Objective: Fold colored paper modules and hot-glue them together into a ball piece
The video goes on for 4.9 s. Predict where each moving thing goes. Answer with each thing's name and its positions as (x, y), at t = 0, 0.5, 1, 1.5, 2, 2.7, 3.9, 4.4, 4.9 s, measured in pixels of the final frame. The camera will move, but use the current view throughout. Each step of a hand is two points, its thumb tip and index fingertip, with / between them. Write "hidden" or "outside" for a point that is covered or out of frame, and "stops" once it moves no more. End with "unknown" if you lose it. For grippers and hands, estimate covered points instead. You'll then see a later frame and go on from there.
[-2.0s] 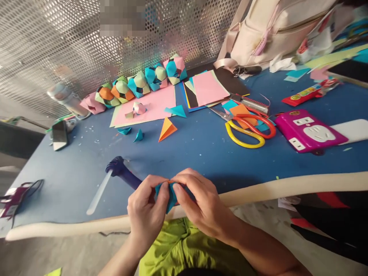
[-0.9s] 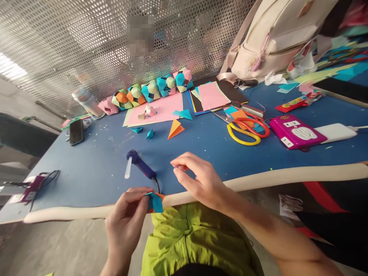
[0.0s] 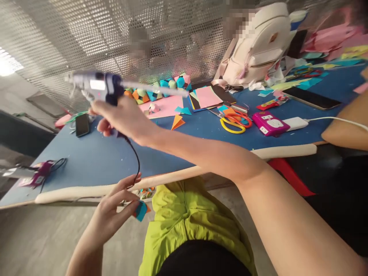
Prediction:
blue and orange paper module: (141, 210) (144, 173) (145, 123) (148, 128) (148, 131) (150, 133) stops
dark blue hot glue gun: (101, 88) (159, 108) (167, 124) (166, 128) (162, 132) (165, 133) stops
left hand: (139, 201)/(139, 205) (145, 166)/(144, 170) (146, 118)/(143, 122) (150, 127)/(144, 128) (150, 127)/(148, 127) (152, 129)/(151, 130) (152, 131)/(151, 131) stops
right hand: (88, 104)/(93, 115) (150, 117)/(150, 121) (162, 131)/(162, 132) (162, 135)/(163, 135) (162, 140)/(163, 137) (162, 139)/(164, 140) (164, 139)/(166, 142) stops

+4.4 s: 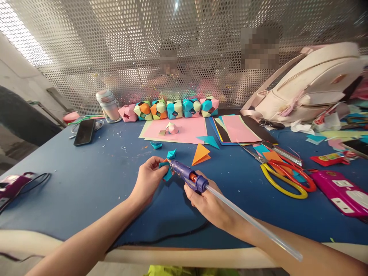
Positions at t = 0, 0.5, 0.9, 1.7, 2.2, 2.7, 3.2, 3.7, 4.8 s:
blue and orange paper module: (167, 170) (167, 171) (167, 171) (167, 171) (167, 171) (168, 171) (167, 170) (167, 170) (118, 228)
dark blue hot glue gun: (190, 177) (190, 178) (189, 178) (191, 177) (192, 177) (192, 177) (191, 177) (191, 177) (174, 180)
left hand: (171, 167)/(168, 165) (171, 167)/(170, 166) (171, 167)/(169, 166) (171, 168)/(170, 166) (171, 169)/(170, 167) (171, 168)/(170, 166) (170, 168)/(169, 166) (170, 167)/(168, 165) (131, 206)/(114, 213)
right hand: (187, 185)/(191, 190) (187, 186)/(190, 190) (189, 186)/(192, 192) (190, 186)/(196, 194) (189, 185)/(195, 194) (189, 186)/(196, 196) (189, 186)/(196, 195) (189, 186)/(196, 195) (173, 189)/(177, 180)

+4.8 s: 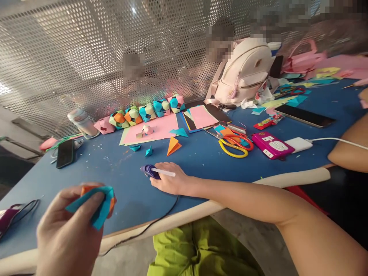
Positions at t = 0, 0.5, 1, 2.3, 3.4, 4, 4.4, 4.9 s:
blue and orange paper module: (97, 204) (184, 218) (204, 213) (210, 214) (208, 207) (208, 209) (203, 208) (198, 206)
left hand: (105, 189)/(92, 195) (184, 210)/(177, 211) (198, 204)/(197, 204) (208, 202)/(205, 204) (205, 204)/(204, 200) (200, 200)/(206, 203) (195, 199)/(202, 203) (193, 202)/(197, 201)
right hand: (151, 179)/(155, 172) (197, 200)/(193, 199) (207, 202)/(209, 208) (221, 205)/(209, 209) (216, 197)/(210, 203) (210, 199)/(205, 199) (205, 198)/(201, 203) (203, 197)/(197, 201)

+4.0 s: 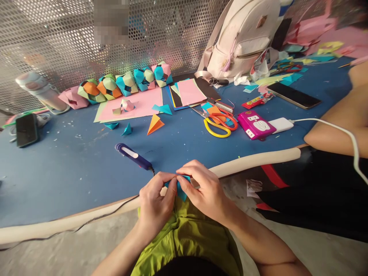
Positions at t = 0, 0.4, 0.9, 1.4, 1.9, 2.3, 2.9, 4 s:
blue and orange paper module: (181, 186) (177, 186) (174, 183) (175, 183) (174, 175) (173, 176) (172, 174) (169, 131)
left hand: (173, 179)/(179, 181) (168, 178)/(175, 181) (166, 180)/(170, 180) (165, 178)/(170, 179) (166, 172)/(165, 170) (165, 175)/(168, 178) (164, 175)/(164, 173) (137, 210)/(143, 206)
right hand: (182, 178)/(177, 178) (178, 176)/(173, 181) (175, 176)/(169, 179) (175, 173)/(168, 176) (179, 173)/(173, 173) (177, 172)/(172, 175) (178, 174)/(178, 181) (140, 169)/(143, 157)

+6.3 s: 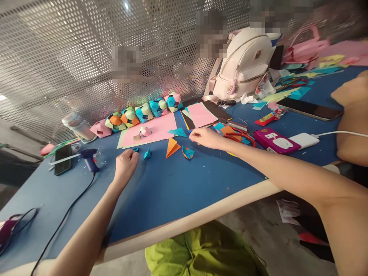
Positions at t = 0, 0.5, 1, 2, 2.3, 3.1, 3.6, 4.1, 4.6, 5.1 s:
blue and orange paper module: (188, 153) (187, 152) (186, 155) (189, 147) (190, 142) stops
orange folded paper: (172, 147) (172, 147) (172, 147) (172, 147) (172, 147) (193, 149) (186, 165) (183, 156) (183, 156) (185, 163)
left hand: (135, 154)/(137, 161) (170, 152)/(173, 154) (148, 154)/(151, 153) (142, 154)/(142, 156) (172, 154)/(169, 151) (162, 157)/(167, 154) (175, 158)/(174, 166) (186, 170)/(183, 180) (191, 178)/(190, 183) (188, 171)/(181, 171)
right hand: (191, 137)/(191, 141) (189, 151)/(181, 147) (188, 150)/(184, 153) (191, 142)/(190, 146) (193, 139)/(191, 143) (192, 147)/(196, 151) (191, 154)/(190, 152) (188, 174)/(185, 175) (197, 172)/(206, 178) (246, 220)/(244, 220)

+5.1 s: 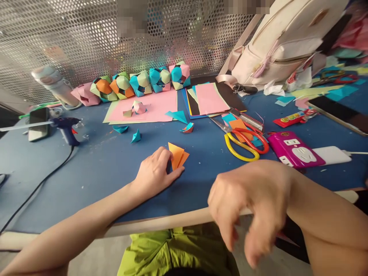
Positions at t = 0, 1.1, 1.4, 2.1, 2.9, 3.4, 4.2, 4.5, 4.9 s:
orange folded paper: (177, 156) (181, 157) (179, 163) stops
left hand: (179, 166)/(170, 165) (168, 154)/(168, 156) (164, 154)/(168, 158) (163, 154)/(166, 158) (163, 154)/(166, 159) (163, 154)/(166, 159) (163, 156)/(169, 158) (172, 175)/(185, 173) (171, 177)/(183, 176)
right hand: (241, 264)/(238, 258) (186, 153)/(195, 154) (188, 154)/(186, 157) (188, 157)/(179, 162) (184, 162)/(188, 169) (183, 165)/(189, 171) (190, 166)/(192, 172) (192, 166)/(193, 171) (194, 167)/(193, 170)

